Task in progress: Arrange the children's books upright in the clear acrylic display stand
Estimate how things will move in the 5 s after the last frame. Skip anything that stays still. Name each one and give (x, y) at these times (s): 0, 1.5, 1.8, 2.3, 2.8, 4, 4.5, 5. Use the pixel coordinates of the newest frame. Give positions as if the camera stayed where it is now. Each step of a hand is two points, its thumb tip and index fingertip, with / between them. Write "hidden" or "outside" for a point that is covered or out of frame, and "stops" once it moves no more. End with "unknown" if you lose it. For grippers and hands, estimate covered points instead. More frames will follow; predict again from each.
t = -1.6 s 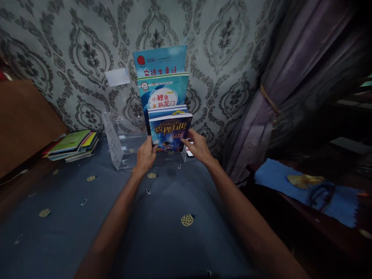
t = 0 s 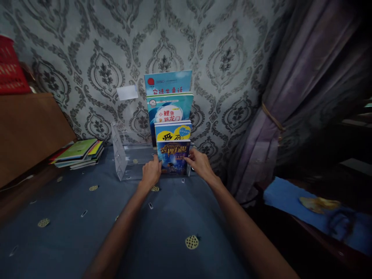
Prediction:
left hand: (161, 162)/(157, 160) (160, 162)/(157, 160) (159, 162)/(155, 159) (153, 160)/(150, 157) (158, 160)/(156, 158) (161, 157)/(159, 160) (158, 156)/(158, 158) (157, 159)/(157, 160)
right hand: (185, 158)/(186, 156) (185, 157)/(186, 157) (186, 157)/(186, 156) (187, 155)/(188, 153) (188, 154)/(187, 151) (186, 152)/(186, 152) stops

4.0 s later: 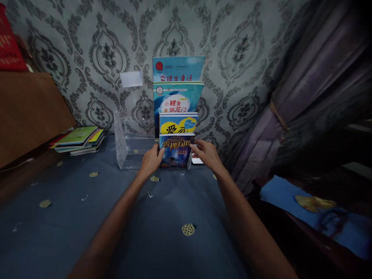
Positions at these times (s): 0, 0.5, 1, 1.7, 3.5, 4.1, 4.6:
left hand: (163, 148)/(161, 151) (161, 147)/(160, 149) (159, 150)/(159, 151) (160, 149)/(158, 149) (87, 140)/(91, 137) (81, 141)/(84, 130) (75, 145)/(77, 142)
right hand: (189, 145)/(189, 145) (190, 144)/(189, 143) (189, 143)/(192, 145) (186, 145)/(184, 148) (162, 190)/(159, 194) stops

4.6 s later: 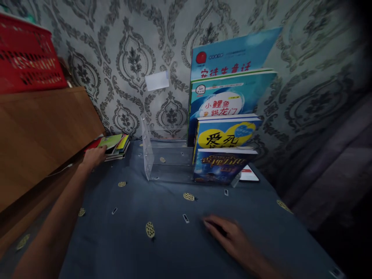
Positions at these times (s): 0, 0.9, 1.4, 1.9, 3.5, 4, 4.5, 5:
light green book: (109, 143) (103, 155) (103, 168) (106, 185) hidden (140, 219) (168, 235) outside
left hand: (104, 154)/(106, 150) (108, 165)/(110, 155) (110, 179)/(111, 166) (114, 173)/(111, 173) unknown
right hand: (204, 221)/(198, 224) (204, 223)/(198, 225) (204, 224)/(197, 225) (204, 224)/(199, 229) (209, 224)/(203, 224) (219, 212)/(217, 218) (220, 213)/(214, 216) (224, 207)/(218, 207)

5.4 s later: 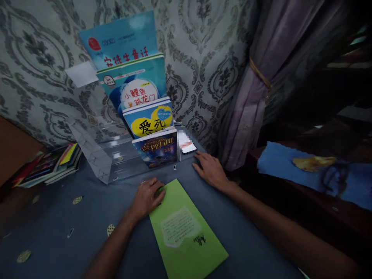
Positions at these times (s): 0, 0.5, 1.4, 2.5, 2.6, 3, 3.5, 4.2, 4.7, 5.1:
light green book: (183, 229) (182, 228) (180, 224) (185, 210) (184, 208) (185, 210) (184, 214) (182, 214) (182, 221) (185, 225)
left hand: (163, 189)/(164, 189) (160, 185)/(162, 187) (152, 190)/(155, 184) (158, 178)/(160, 177) (161, 180)/(162, 180) (167, 196)/(168, 185) (198, 276)/(189, 221) outside/(191, 225) (153, 229)/(176, 215) (151, 233)/(179, 217)
right hand: (193, 164)/(192, 157) (200, 168)/(200, 160) (203, 184)/(201, 175) (181, 184)/(175, 174) (181, 184)/(174, 173) (181, 185)/(176, 174) (181, 192)/(176, 179) (187, 211)/(177, 194) (191, 238)/(181, 208) outside/(184, 233)

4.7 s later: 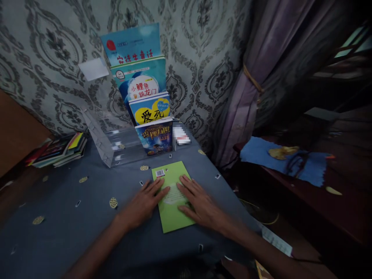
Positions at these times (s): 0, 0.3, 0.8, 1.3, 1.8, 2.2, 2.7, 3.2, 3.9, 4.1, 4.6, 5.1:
light green book: (174, 194) (176, 197) (176, 196) (177, 192) (179, 175) (179, 180) (170, 179) (173, 181) stops
left hand: (150, 199)/(170, 189) (148, 202)/(172, 190) (150, 203)/(171, 190) (160, 198)/(168, 184) (160, 175)/(164, 174) (161, 181)/(165, 171) (153, 190)/(160, 173) (154, 195)/(163, 174) (151, 196)/(162, 176) (153, 184)/(161, 175) (173, 164)/(178, 160) (174, 163)/(182, 157)
right hand: (180, 206)/(174, 185) (189, 242)/(175, 202) (181, 228)/(176, 210) (181, 211)/(182, 206) (209, 190)/(186, 174) (184, 185)/(177, 171) (184, 175)/(171, 169) (155, 173)/(145, 166) (179, 160)/(170, 154) (179, 158)/(172, 153) (182, 153)/(174, 148) (182, 152)/(175, 147)

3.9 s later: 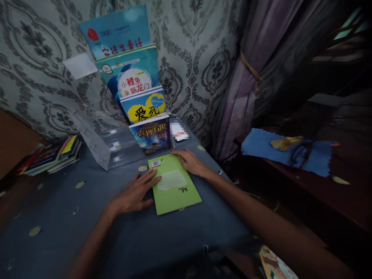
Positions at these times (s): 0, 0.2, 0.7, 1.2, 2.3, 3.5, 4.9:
left hand: (151, 199)/(161, 177) (152, 186)/(160, 175) (172, 163)/(177, 158) (173, 162)/(181, 155) (182, 175)/(187, 168) (191, 199)/(193, 184) (199, 211)/(193, 180)
right hand: (179, 158)/(168, 153) (178, 156)/(170, 151) (180, 150)/(172, 146) (181, 149)/(173, 144) (180, 149)/(173, 145) (173, 153)/(166, 149) (174, 153)/(168, 151)

